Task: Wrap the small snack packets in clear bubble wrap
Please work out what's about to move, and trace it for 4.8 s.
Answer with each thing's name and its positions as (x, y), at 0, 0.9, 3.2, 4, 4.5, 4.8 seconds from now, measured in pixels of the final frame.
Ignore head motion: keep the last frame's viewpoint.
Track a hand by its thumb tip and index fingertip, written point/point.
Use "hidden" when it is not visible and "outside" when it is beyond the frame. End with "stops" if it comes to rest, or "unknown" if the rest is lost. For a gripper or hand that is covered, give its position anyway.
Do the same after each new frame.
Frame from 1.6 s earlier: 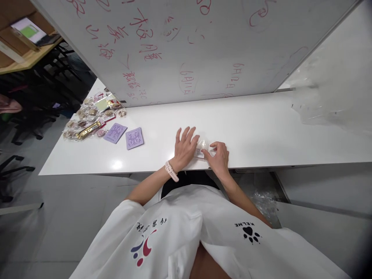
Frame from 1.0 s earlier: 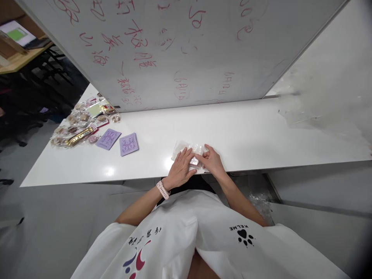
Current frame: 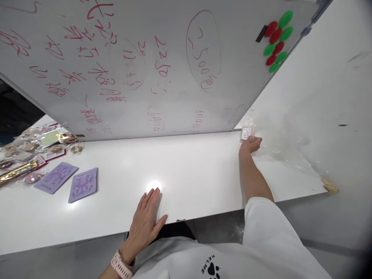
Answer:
small wrapped pink-white packet: (246, 133) (237, 133) stops
clear bubble wrap sheet: hidden (285, 151) (165, 185) (95, 179) (166, 182) (160, 186)
left hand: (164, 214)/(160, 191) (165, 214)/(164, 193) (109, 202)/(108, 207) unknown
right hand: (251, 138)/(251, 137) (307, 140)/(310, 138) (243, 169)/(249, 159) (156, 173)/(135, 171) (204, 172)/(207, 170) (168, 180)/(169, 164)

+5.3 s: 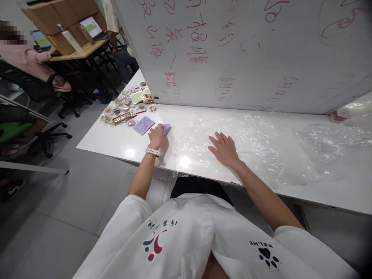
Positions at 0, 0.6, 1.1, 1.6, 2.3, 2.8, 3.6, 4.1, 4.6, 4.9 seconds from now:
purple square packet: (165, 129) (150, 122) (170, 117) (226, 157) (214, 156) (214, 158) (218, 156) (224, 159) (224, 162) (224, 163)
purple square packet: (144, 125) (150, 125) (170, 118) (225, 162) (213, 160) (215, 161) (219, 161) (222, 162) (224, 163) (225, 165)
clear bubble wrap sheet: (224, 146) (224, 145) (223, 146) (227, 147) (226, 146) (228, 146) (233, 145) stops
left hand: (165, 136)/(163, 128) (150, 134)/(147, 124) (165, 125)/(168, 114) (215, 166)/(227, 154) (196, 175)/(199, 174) (205, 159)/(209, 157) (199, 158)/(203, 153) (215, 169)/(223, 152) (217, 171)/(221, 159) (218, 170)/(221, 162)
right hand: (210, 147)/(209, 138) (210, 147)/(209, 138) (211, 145)/(210, 136) (270, 142)/(265, 138) (212, 167)/(214, 147) (216, 166)/(210, 151) (218, 178)/(221, 161) (231, 182)/(227, 171) (259, 172)/(256, 170) (227, 185)/(223, 176)

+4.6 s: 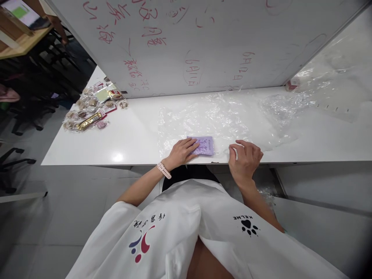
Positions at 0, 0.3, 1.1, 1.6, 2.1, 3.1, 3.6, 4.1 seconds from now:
purple square packet: (202, 146) (202, 147) (198, 147) (200, 146) (200, 147) (195, 137) (192, 136) (189, 140)
purple square packet: (202, 147) (202, 148) (198, 148) (200, 148) (200, 149) (196, 138) (192, 138) (189, 141)
clear bubble wrap sheet: (206, 128) (207, 130) (202, 130) (200, 133) (200, 135) (187, 133) (178, 133) (174, 138)
left hand: (198, 155)/(200, 144) (199, 155)/(200, 146) (188, 151)/(188, 151) (199, 154)/(196, 137) (200, 157)/(198, 140) (204, 146)/(202, 132) (198, 143)/(198, 136) (163, 151)/(158, 146)
right hand: (232, 148)/(230, 147) (208, 166)/(203, 159) (206, 148)/(203, 145) (200, 138)/(202, 141) (238, 142)/(232, 138) (215, 138)/(211, 137) (198, 139)/(192, 131) (189, 149)/(186, 140)

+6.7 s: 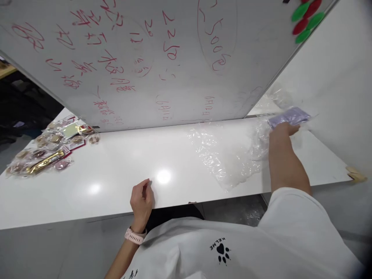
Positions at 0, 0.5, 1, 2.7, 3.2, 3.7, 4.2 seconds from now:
clear bubble wrap sheet: (224, 155) (224, 155) (224, 155) (174, 167) stops
red and white snack packet: (76, 143) (76, 143) (76, 143) (76, 143) (76, 143) (84, 146) (88, 155)
left hand: (148, 187)/(148, 181) (148, 188)/(152, 182) (149, 188)/(153, 184) (72, 161)/(70, 153) (75, 160)/(68, 149) (91, 143)/(77, 143) (90, 157)/(74, 146)

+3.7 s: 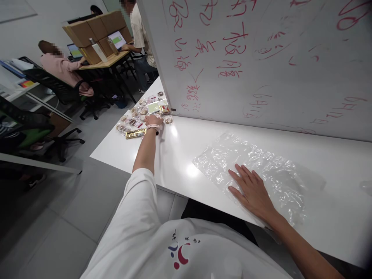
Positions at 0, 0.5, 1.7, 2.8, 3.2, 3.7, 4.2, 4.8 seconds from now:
clear bubble wrap sheet: (252, 174) (253, 173) (289, 194) (285, 198) (287, 202) (281, 195) (289, 196) (281, 187)
red and white snack packet: (159, 122) (163, 131) (253, 192) (266, 203) (266, 207) (265, 205) (259, 199) (252, 186)
left hand: (165, 120)/(155, 117) (165, 132)/(156, 120) (251, 200)/(263, 184) (232, 213)/(250, 201) (251, 223)/(260, 222) (261, 198)/(256, 200) (261, 193)/(263, 193) (230, 160)/(233, 158)
right hand: (231, 187)/(229, 170) (231, 187)/(229, 170) (260, 210)/(258, 189) (296, 249)/(287, 230) (283, 223)/(269, 205) (303, 224)/(291, 217) (270, 209)/(261, 196) (264, 185)/(253, 183)

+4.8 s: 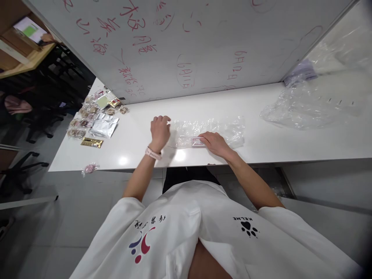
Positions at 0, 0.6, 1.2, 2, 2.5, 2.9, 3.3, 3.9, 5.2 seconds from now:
clear bubble wrap sheet: (208, 133) (209, 136) (211, 136) (208, 137) (217, 136) (223, 137) (222, 135) (204, 138) (206, 135)
red and white snack packet: (198, 142) (207, 145) (208, 143) (200, 145) (199, 145) (209, 148) (210, 147) (204, 149) (205, 137)
left hand: (174, 127)/(177, 125) (204, 147)/(205, 140) (208, 147)/(205, 141) (173, 142)/(168, 137) (191, 135)/(189, 142) (207, 151)/(211, 143) (207, 150)/(213, 148) (202, 154)/(208, 149) (197, 125)/(198, 129)
right hand: (202, 137)/(198, 139) (211, 150)/(217, 143) (216, 144)/(211, 136) (203, 149)/(197, 143) (203, 149)/(197, 145) (212, 152)/(205, 152) (230, 150)/(229, 148) (208, 148)/(203, 144) (202, 136)/(211, 136)

